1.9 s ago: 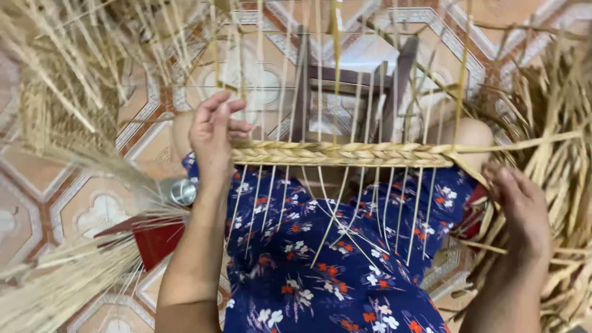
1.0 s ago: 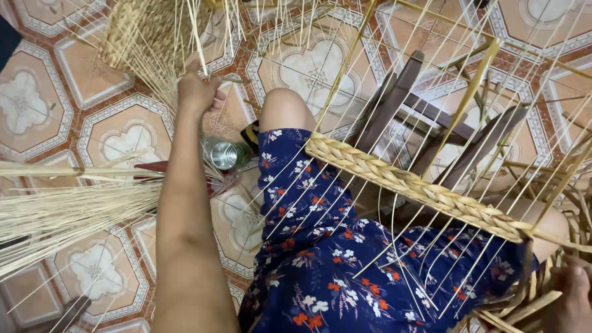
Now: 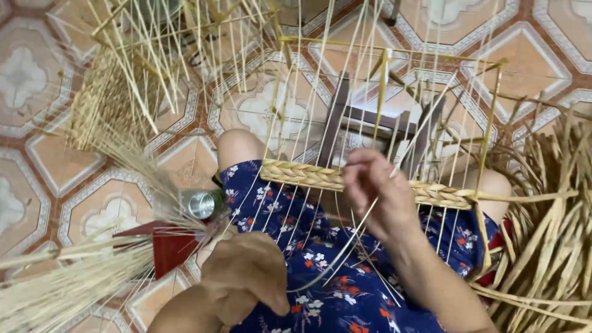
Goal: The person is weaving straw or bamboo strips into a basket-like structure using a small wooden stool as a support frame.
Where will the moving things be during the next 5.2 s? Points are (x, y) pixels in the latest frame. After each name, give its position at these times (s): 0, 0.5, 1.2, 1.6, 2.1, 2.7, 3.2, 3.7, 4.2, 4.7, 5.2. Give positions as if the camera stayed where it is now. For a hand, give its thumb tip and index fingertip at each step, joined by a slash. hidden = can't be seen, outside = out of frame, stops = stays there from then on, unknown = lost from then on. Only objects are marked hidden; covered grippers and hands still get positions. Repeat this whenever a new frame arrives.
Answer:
wire frame with woven straw panel: (370, 185) (370, 185) (366, 177) (362, 177) (359, 176) (362, 173) (356, 175) (351, 174) stops
thin pale bamboo strip: (356, 231) (392, 195) (384, 188) (384, 185) (376, 178) (379, 152) (379, 173) (403, 177) (367, 162) (369, 147) (365, 148)
left hand: (257, 286)/(275, 298) (362, 179)/(370, 175) (371, 180)/(370, 180) (371, 181)/(375, 179) (371, 193)/(369, 197) (353, 131)/(355, 132) (362, 148)/(360, 157) (388, 187)/(380, 193) (350, 146)/(348, 154) (354, 124)/(354, 128) (349, 123)/(351, 126)
right hand: (379, 157)/(354, 161) (394, 149)/(370, 137) (377, 158)/(360, 132) (370, 161)/(368, 129) (481, 144)/(453, 121) (455, 180)/(442, 170) (401, 170)/(399, 166) (460, 130)/(454, 133) (576, 202)/(576, 188) (389, 184)/(388, 183) (390, 185)/(388, 188)

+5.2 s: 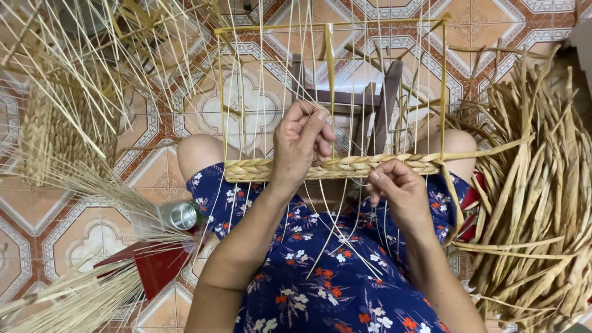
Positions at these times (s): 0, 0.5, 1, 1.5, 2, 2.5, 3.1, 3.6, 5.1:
thin pale bamboo strip: (345, 138) (339, 141) (486, 156) (502, 180) (508, 180) hidden hidden hidden hidden
left hand: (323, 113)/(326, 116) (312, 104)/(316, 107) (332, 115)/(311, 81) (371, 120)/(375, 109) (373, 122)/(378, 113) (439, 139)/(454, 130) (440, 153)/(457, 129) (445, 139)/(437, 143) (399, 156)/(406, 155)
right hand: (375, 174)/(374, 177) (378, 170)/(375, 170) outside/(588, 198) outside outside (453, 147)/(452, 149) (453, 153)/(462, 146) (451, 170)/(450, 166) (439, 152)/(444, 133)

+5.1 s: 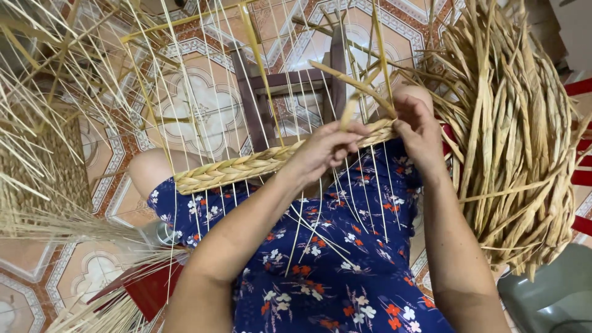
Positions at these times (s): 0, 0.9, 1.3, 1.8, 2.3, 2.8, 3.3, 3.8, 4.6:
left hand: (353, 136)/(360, 134) (378, 107)/(380, 102) (360, 125)/(359, 96) (356, 147)/(363, 140) (353, 115)/(363, 111) (311, 50)/(338, 43) (334, 141)/(324, 138) (332, 120)/(326, 107) (334, 133)/(330, 112)
right hand: (397, 121)/(397, 99) (388, 109)/(385, 109) (376, 119)/(374, 116) (397, 95)/(390, 90) (368, 114)/(367, 108) (368, 112)/(366, 116) (366, 112)/(369, 113) (351, 121)/(350, 120) (356, 124)/(349, 119)

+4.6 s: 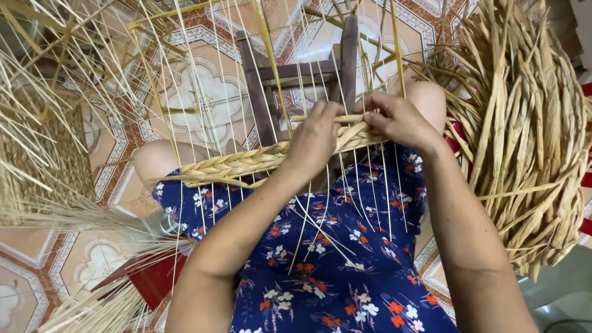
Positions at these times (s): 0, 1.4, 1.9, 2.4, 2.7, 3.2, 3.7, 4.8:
wire frame with woven straw panel: (292, 153) (294, 148) (295, 148) (295, 149) (295, 148) (296, 147) (298, 141) (304, 148)
left hand: (345, 126)/(341, 104) (361, 89)/(362, 68) (317, 137)/(309, 128) (320, 112)/(313, 109) (333, 111)/(332, 110) (327, 120)/(315, 112) (277, 133)/(280, 125) (368, 123)/(373, 105)
right hand: (367, 118)/(360, 113) (353, 112)/(353, 116) (349, 111)/(353, 112) (338, 123)/(335, 118) (343, 114)/(342, 114) (339, 120)/(333, 116) (473, 95)/(470, 88) (434, 136)/(440, 120)

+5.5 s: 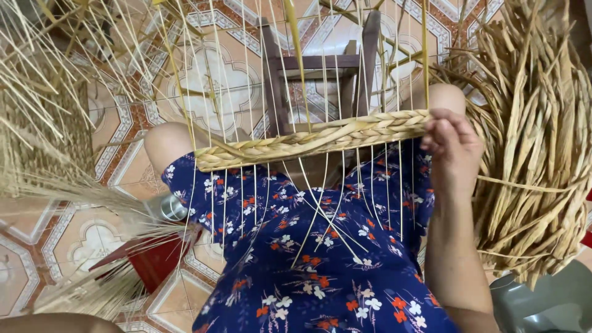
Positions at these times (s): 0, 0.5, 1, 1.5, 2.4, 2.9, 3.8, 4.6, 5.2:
long dried straw strand: (320, 130) (241, 153) (248, 155) (240, 147) (266, 99) (302, 98) (246, 115) (239, 108) (284, 115)
left hand: (23, 197)/(35, 187) (356, 121)/(358, 114) (355, 123)/(353, 115) (351, 143)/(344, 128) (337, 107)/(342, 116) (286, 47)/(311, 40) (329, 141)/(321, 121) (325, 111)/(322, 119) (249, 60)/(292, 45)
right hand: (438, 123)/(435, 113) (364, 110)/(367, 108) (373, 130)/(375, 128) (358, 103)/(364, 104) (347, 114)/(347, 113) (339, 120)/(337, 124) (342, 115)/(345, 112) (335, 118)/(339, 116) (327, 119)/(326, 121)

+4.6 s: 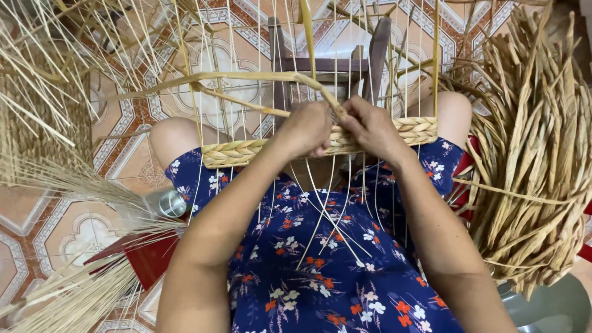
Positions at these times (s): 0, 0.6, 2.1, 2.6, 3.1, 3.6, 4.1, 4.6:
long dried straw strand: (245, 104) (290, 113) (223, 144) (220, 166) (231, 149) (164, 87) (267, 46) (166, 159)
left hand: (332, 111)/(328, 118) (264, 57)/(307, 44) (313, 103)/(313, 84) (305, 111)/(305, 111) (282, 170)/(269, 161) (268, 127)/(256, 124) (281, 85)/(299, 95) (277, 142)/(284, 131)
right hand: (341, 118)/(345, 116) (333, 119)/(332, 121) (332, 109)/(338, 96) (325, 116)/(324, 114) (335, 109)/(329, 102) (307, 131)/(310, 124) (318, 118)/(316, 118) (316, 116)/(311, 105)

